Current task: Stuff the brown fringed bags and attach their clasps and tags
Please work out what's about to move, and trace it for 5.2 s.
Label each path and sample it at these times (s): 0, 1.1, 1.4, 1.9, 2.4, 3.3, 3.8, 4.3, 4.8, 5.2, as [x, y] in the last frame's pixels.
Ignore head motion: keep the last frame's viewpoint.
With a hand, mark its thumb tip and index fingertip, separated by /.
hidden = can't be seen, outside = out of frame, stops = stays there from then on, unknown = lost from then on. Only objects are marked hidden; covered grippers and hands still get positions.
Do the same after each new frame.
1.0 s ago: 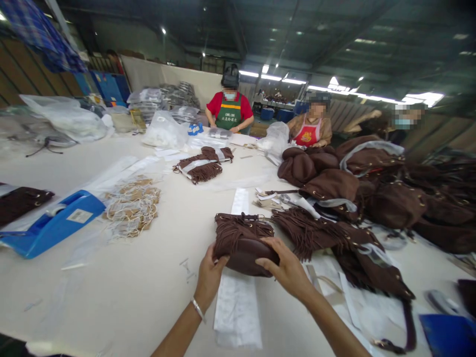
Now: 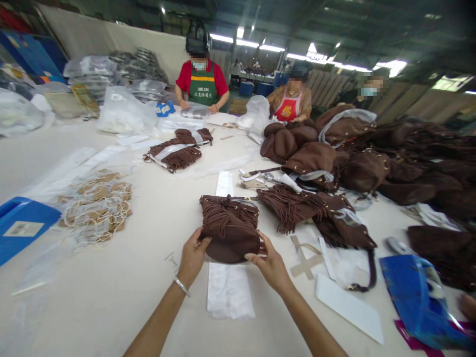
brown fringed bag: [231, 230] [225, 230] [224, 228] [225, 229] [223, 230] [223, 230] [224, 231] [222, 232] stops
left hand: [211, 237]/[210, 226] [207, 241]/[206, 239] [204, 239]/[201, 230] [204, 237]/[206, 232] [203, 238]/[200, 234] [221, 248]/[220, 249] [222, 251]/[222, 252] [214, 254]/[223, 253] [219, 258]/[224, 253] [220, 257]/[222, 256]
right hand: [252, 255]/[257, 238] [242, 234]/[235, 226] [243, 243]/[236, 235] [249, 244]/[245, 245] [238, 244]/[228, 234] [242, 231]/[233, 224] [238, 249]/[228, 237] [235, 260]/[223, 247] [233, 272]/[221, 254] [219, 231]/[215, 222]

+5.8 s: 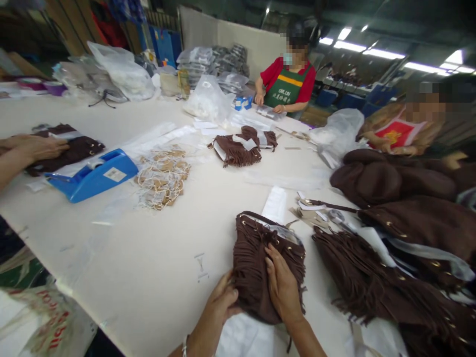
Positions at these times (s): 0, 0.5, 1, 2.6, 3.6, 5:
left hand: [240, 287]/[240, 269] [241, 277]/[242, 264] [241, 277]/[237, 275] unknown
right hand: [270, 265]/[265, 251] [271, 263]/[265, 251] [272, 262]/[267, 252] [280, 264]/[271, 254] [281, 270]/[273, 256] [275, 271]/[283, 254]

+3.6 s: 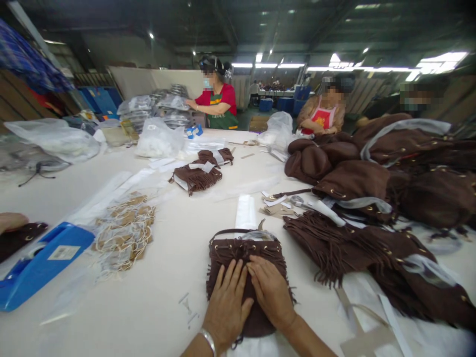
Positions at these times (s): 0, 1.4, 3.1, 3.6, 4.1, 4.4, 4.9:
brown fringed bag: [247, 283] [241, 277] [248, 276] [288, 301] [468, 296] outside outside
brown fringed bag: [329, 246] [329, 246] [329, 246] [329, 246] [335, 243] [339, 242] [332, 229]
left hand: [247, 297]/[249, 271] [241, 294]/[247, 274] [239, 297]/[240, 273] unknown
right hand: [255, 274]/[246, 264] [253, 277]/[254, 257] [265, 261]/[265, 254] [339, 282]/[306, 246] outside outside outside

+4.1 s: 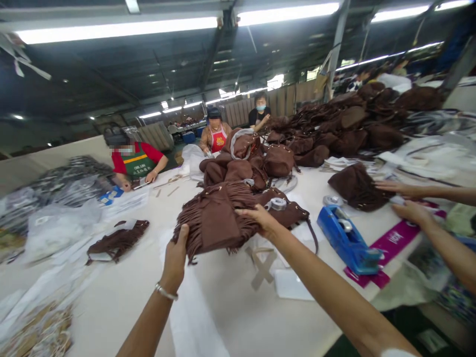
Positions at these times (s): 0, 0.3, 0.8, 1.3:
brown fringed bag: [218, 218] [284, 180] [299, 191] [299, 191]
brown fringed bag: [232, 222] [233, 219] [223, 215] [227, 246]
right hand: [238, 213]/[235, 205] [294, 186]/[294, 184] [278, 204]/[280, 202] [250, 231]/[245, 228]

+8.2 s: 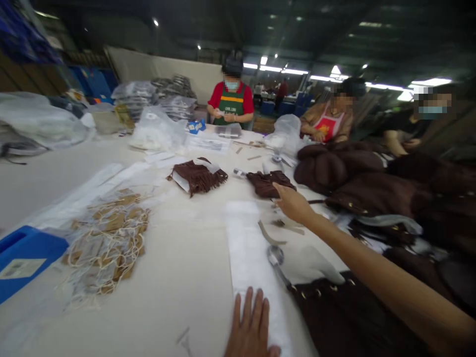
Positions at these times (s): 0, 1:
flat brown fringed bag: [269, 183] [283, 191]
right hand: [280, 207]/[275, 193] [281, 348]/[274, 328]

